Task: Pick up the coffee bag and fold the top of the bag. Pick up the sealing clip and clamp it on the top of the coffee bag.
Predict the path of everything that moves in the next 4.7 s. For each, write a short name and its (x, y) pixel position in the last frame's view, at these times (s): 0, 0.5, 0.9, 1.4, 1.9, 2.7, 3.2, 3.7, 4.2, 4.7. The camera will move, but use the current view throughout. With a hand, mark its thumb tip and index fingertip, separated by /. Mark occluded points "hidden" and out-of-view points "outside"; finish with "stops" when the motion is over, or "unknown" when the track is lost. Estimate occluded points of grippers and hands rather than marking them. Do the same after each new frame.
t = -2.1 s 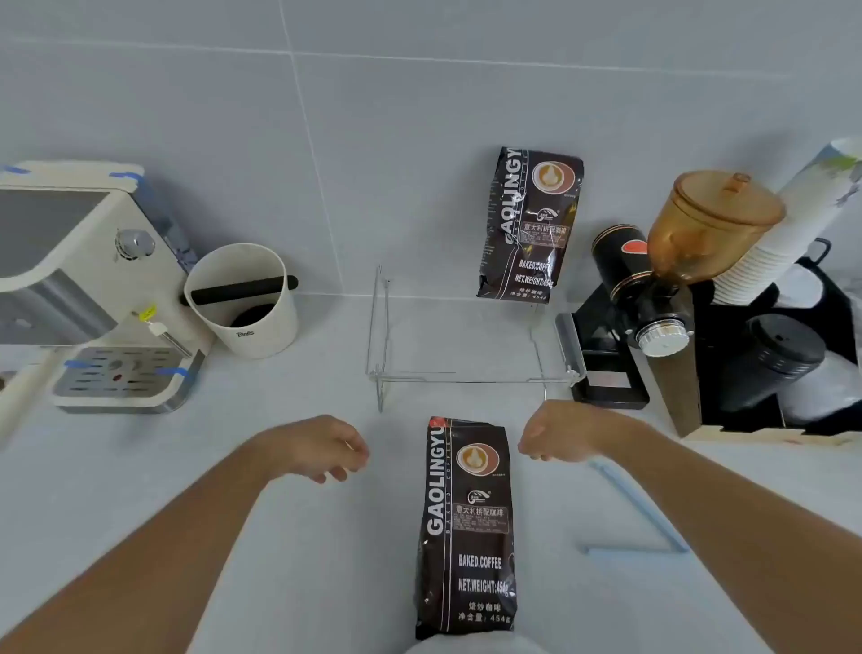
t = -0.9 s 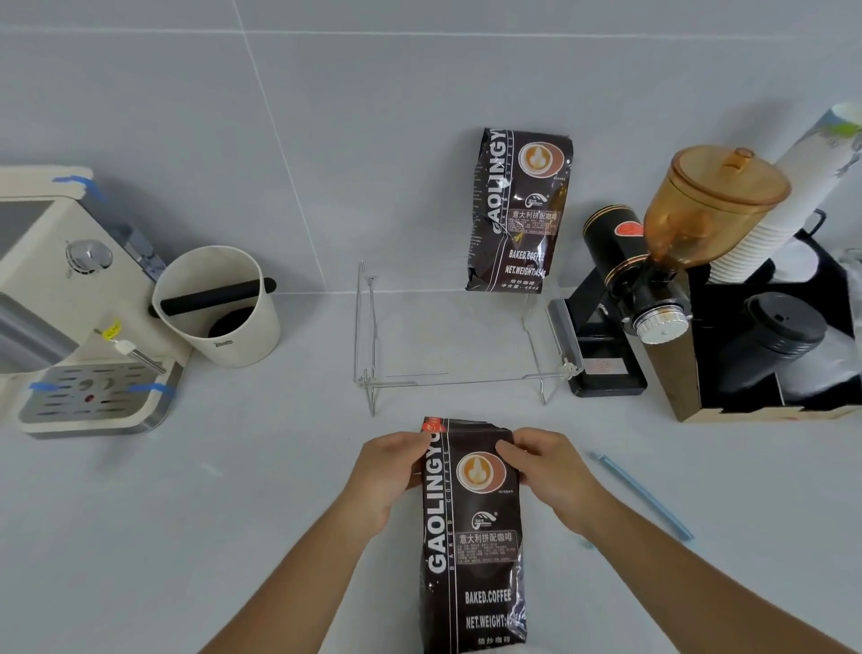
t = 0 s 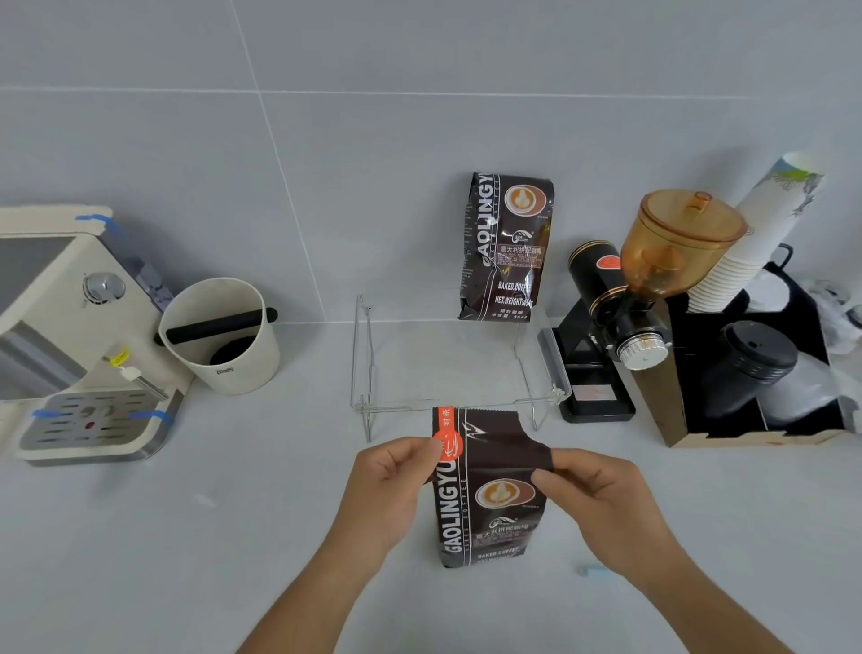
dark brown coffee bag: (488, 492) (488, 482) (487, 483) (489, 495) (489, 495) (486, 511) stops
light blue sealing clip: (595, 570) (595, 570) (595, 570) (595, 570) (595, 570) (595, 570) (595, 570) (653, 549) (673, 541) (627, 506)
left hand: (440, 439)/(456, 455) (441, 420)/(456, 438) (451, 436)/(454, 387) (455, 431)/(462, 436) (460, 444)/(472, 431) (454, 473)/(464, 469) (441, 478)/(455, 480) (444, 483)/(461, 483) (445, 481)/(466, 477) (443, 476)/(456, 470)
right hand: (534, 474)/(519, 459) (513, 430)/(511, 418) (505, 434)/(502, 409) (509, 434)/(503, 436) (501, 430)/(492, 425) (518, 466)/(512, 465) (603, 452)/(593, 447) (675, 561)/(669, 557) (689, 551)/(683, 558) (608, 465)/(599, 462)

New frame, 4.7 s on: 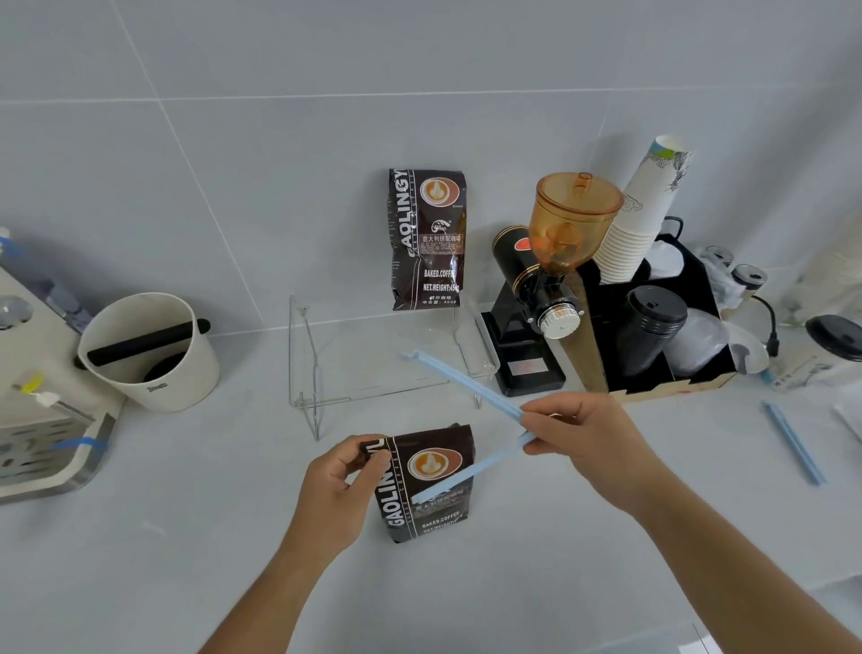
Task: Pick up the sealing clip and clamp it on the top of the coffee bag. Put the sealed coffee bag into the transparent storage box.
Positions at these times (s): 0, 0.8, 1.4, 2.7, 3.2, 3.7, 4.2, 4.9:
dark brown coffee bag: (426, 483) (425, 476) (425, 476) (418, 474) (420, 473) (424, 469) (424, 469) (403, 430)
light blue sealing clip: (478, 421) (420, 441) (407, 431) (399, 427) (402, 424) (409, 419) (407, 418) (373, 370)
left hand: (381, 455)/(391, 446) (386, 443)/(393, 430) (390, 448)/(397, 442) (361, 444)/(337, 447) (361, 440)/(330, 451) (380, 461)/(386, 438) (393, 495)/(397, 471) (369, 457)/(385, 443)
right hand: (523, 420)/(515, 418) (473, 411)/(458, 419) (470, 446)/(455, 427) (464, 435)/(453, 427) (465, 433)/(456, 421) (464, 464)/(448, 441) (459, 479)/(452, 472) (442, 436)/(428, 424)

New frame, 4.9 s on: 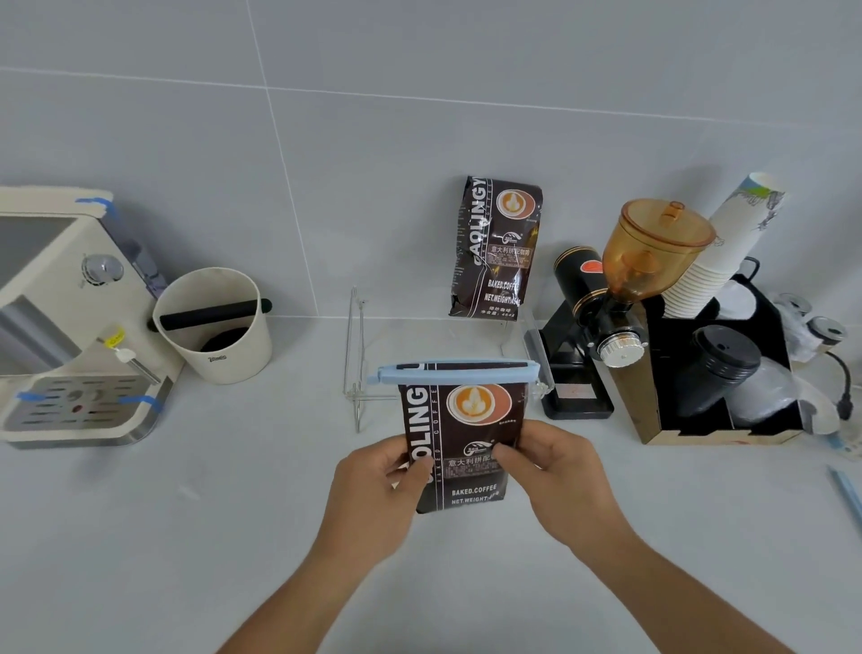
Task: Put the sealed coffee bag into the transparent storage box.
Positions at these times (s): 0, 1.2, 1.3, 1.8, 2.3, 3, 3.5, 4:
dark brown coffee bag: (462, 437) (408, 239) (408, 244) (402, 246) (404, 243) (406, 245) (405, 244) (404, 236)
light blue sealing clip: (455, 373) (402, 178) (399, 187) (391, 186) (395, 174) (399, 172) (399, 171) (397, 161)
left hand: (423, 458)/(443, 447) (372, 263)/(387, 250) (374, 267)/(387, 255) (371, 265)/(386, 249) (373, 250)/(386, 235) (374, 249)/(384, 233) (376, 246)/(383, 246) (366, 231)/(372, 233)
right hand: (498, 449)/(490, 434) (438, 252)/(429, 236) (435, 255)/(426, 241) (427, 252)/(417, 238) (429, 245)/(422, 230) (432, 248)/(422, 231) (430, 245)/(420, 232) (443, 222)/(431, 210)

